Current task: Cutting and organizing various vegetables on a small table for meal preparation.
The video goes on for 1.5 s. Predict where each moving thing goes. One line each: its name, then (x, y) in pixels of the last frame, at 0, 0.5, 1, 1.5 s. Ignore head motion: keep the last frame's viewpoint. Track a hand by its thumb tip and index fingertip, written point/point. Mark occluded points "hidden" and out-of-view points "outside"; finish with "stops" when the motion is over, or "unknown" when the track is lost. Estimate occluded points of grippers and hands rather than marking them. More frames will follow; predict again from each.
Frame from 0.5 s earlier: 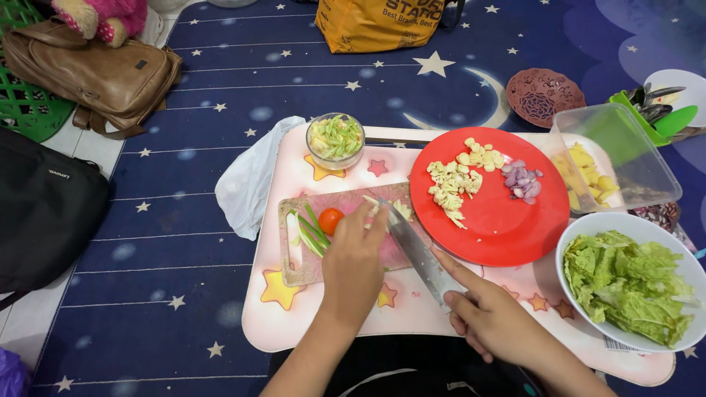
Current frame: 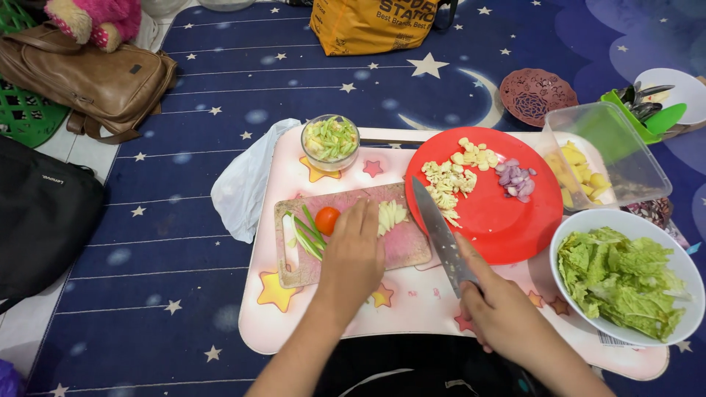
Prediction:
large kitchen knife: (457, 266) (430, 254) (432, 269) (429, 276)
left hand: (374, 238)/(373, 202) (370, 229)/(379, 190) (362, 221)/(372, 207) (378, 244)/(365, 203)
right hand: (455, 287)/(456, 233) (445, 306)/(440, 242) (434, 287)/(425, 240) (430, 289)/(423, 243)

